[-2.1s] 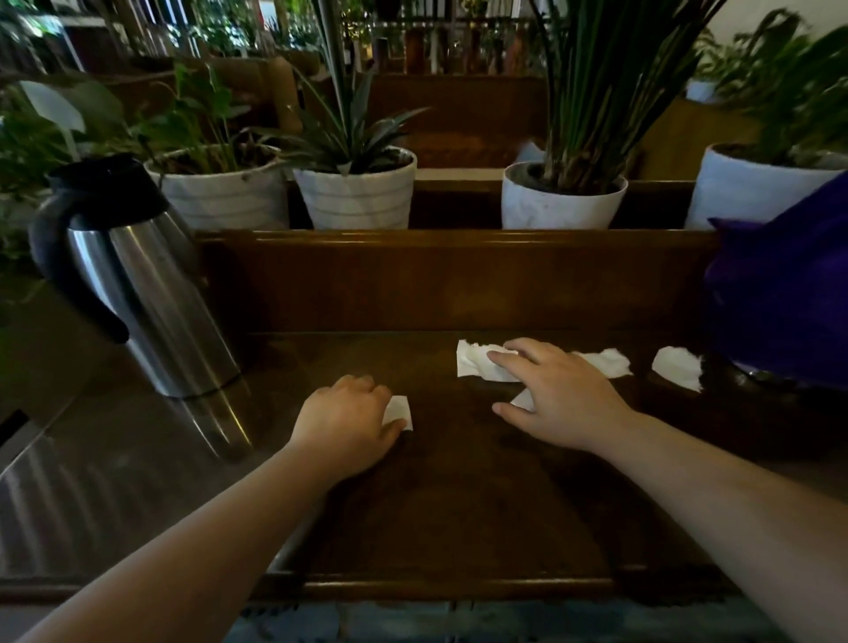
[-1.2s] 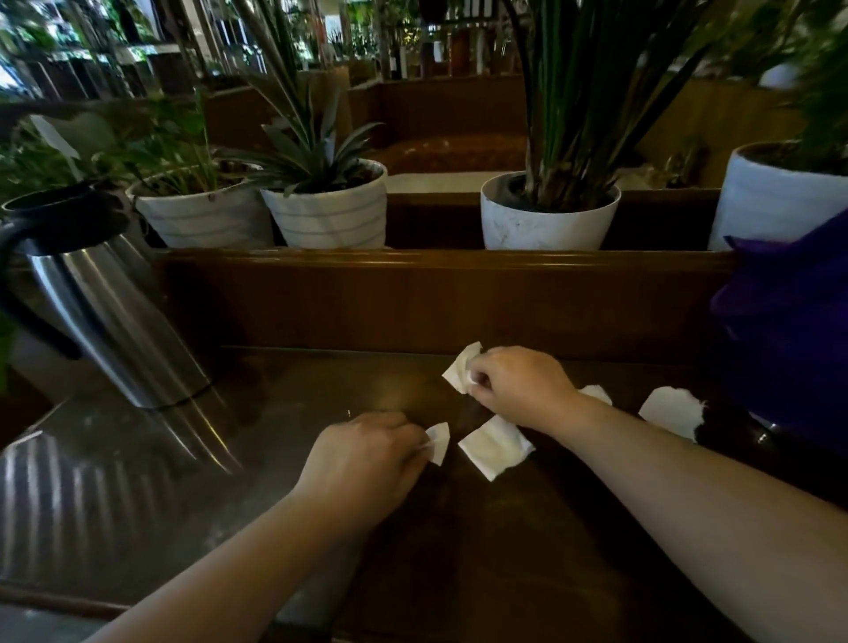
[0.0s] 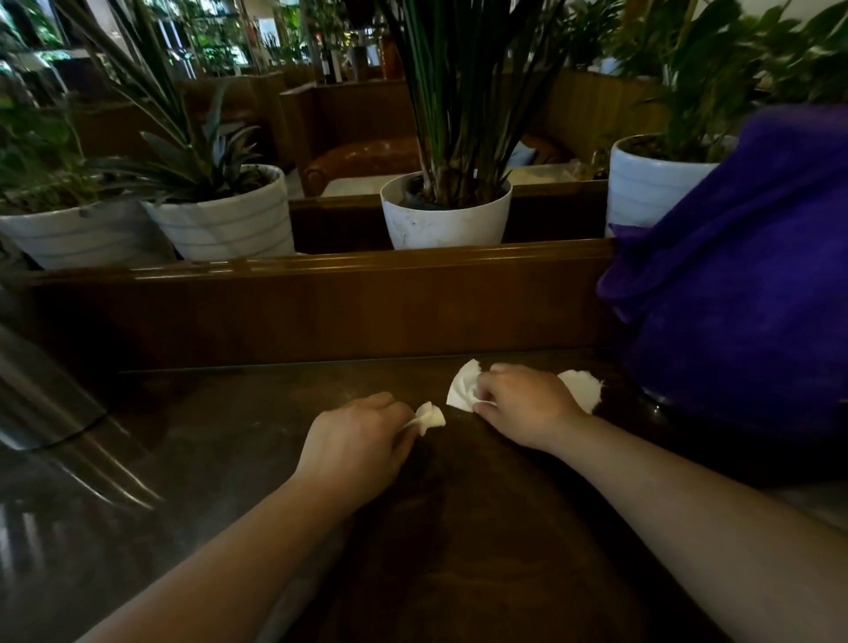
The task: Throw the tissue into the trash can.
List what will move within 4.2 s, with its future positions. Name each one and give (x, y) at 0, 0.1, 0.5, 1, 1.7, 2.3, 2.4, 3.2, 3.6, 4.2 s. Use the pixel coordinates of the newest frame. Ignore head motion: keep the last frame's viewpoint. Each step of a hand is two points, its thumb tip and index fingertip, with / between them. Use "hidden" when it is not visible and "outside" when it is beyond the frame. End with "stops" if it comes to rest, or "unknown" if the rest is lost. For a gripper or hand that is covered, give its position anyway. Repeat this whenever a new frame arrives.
small white tissue: (427, 418) (432, 418) (468, 413) (500, 406) (601, 559) outside outside outside outside hidden
crumpled white tissue: (466, 386) (470, 380) (557, 372) (561, 378) (722, 569) outside outside outside outside outside
left hand: (418, 425)/(413, 422) (422, 426)/(418, 419) (463, 420)/(458, 418) (493, 415)/(484, 412) (593, 556)/(584, 545) outside outside outside outside outside
right hand: (469, 402)/(478, 400) (477, 395)/(483, 394) (564, 380)/(571, 381) (565, 395)/(571, 392) (719, 607)/(747, 632) outside outside outside outside outside

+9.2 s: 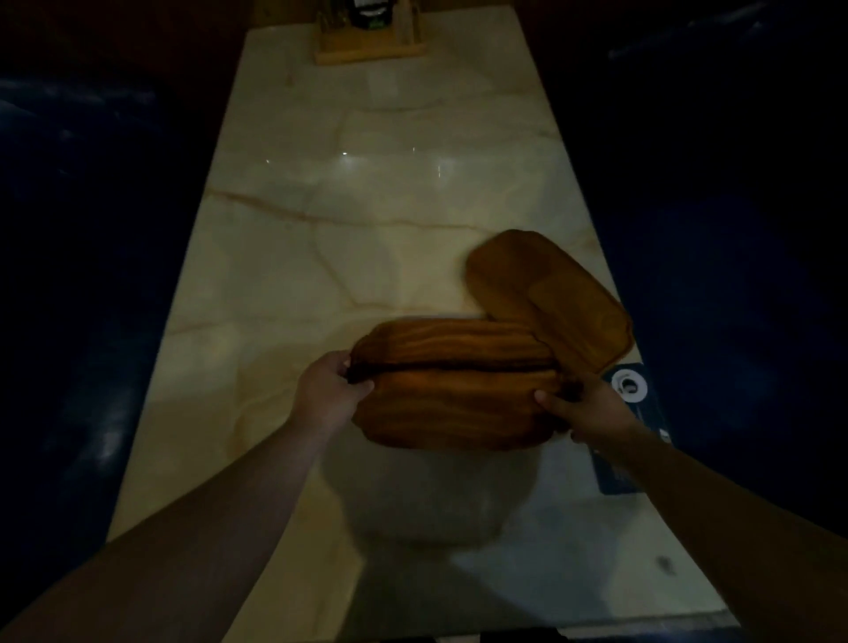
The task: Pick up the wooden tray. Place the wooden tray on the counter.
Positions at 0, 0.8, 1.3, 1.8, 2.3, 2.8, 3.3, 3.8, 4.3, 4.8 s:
wooden tray with dark stripe: (454, 383) (536, 308) (544, 306) (542, 308) (533, 335) (524, 332) (585, 374) outside hidden hidden
left hand: (373, 380)/(359, 359) (466, 247)/(484, 234) (481, 243)/(494, 233) (482, 240)/(474, 251) (442, 303)/(434, 304) (432, 312)/(423, 323) (450, 310)/(442, 314) outside unknown
right hand: (532, 391)/(549, 374) (581, 370)/(584, 381) (592, 364)/(593, 385) (613, 350)/(611, 370) (619, 338)/(631, 353) (618, 308)/(617, 321) (802, 389)/(785, 409) unknown

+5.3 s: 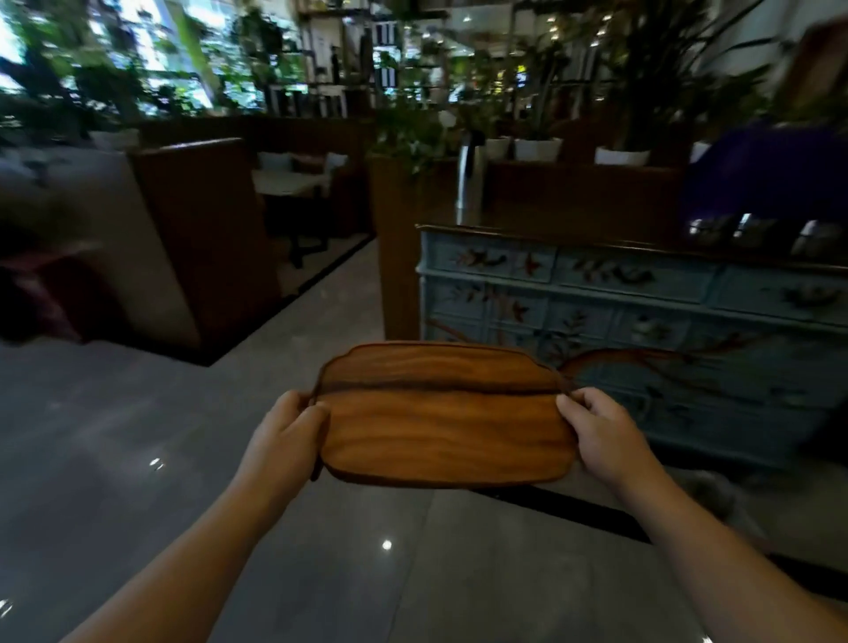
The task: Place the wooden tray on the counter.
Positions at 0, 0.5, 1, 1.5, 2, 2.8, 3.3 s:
wooden tray with dark stripe: (445, 415) (553, 310) (594, 230) (579, 198) (578, 202) (576, 216) (577, 213)
left hand: (325, 401)/(332, 406) (478, 278)/(483, 287) (536, 213)/(539, 218) (539, 188)/(540, 192) (546, 193)/(542, 198) (546, 210)/(540, 213) (551, 205)/(538, 206)
right hand: (556, 389)/(554, 411) (642, 317)/(629, 323) (659, 228)/(649, 241) (624, 194)/(621, 204) (612, 198)/(614, 206) (606, 209)/(615, 219) (604, 209)/(615, 207)

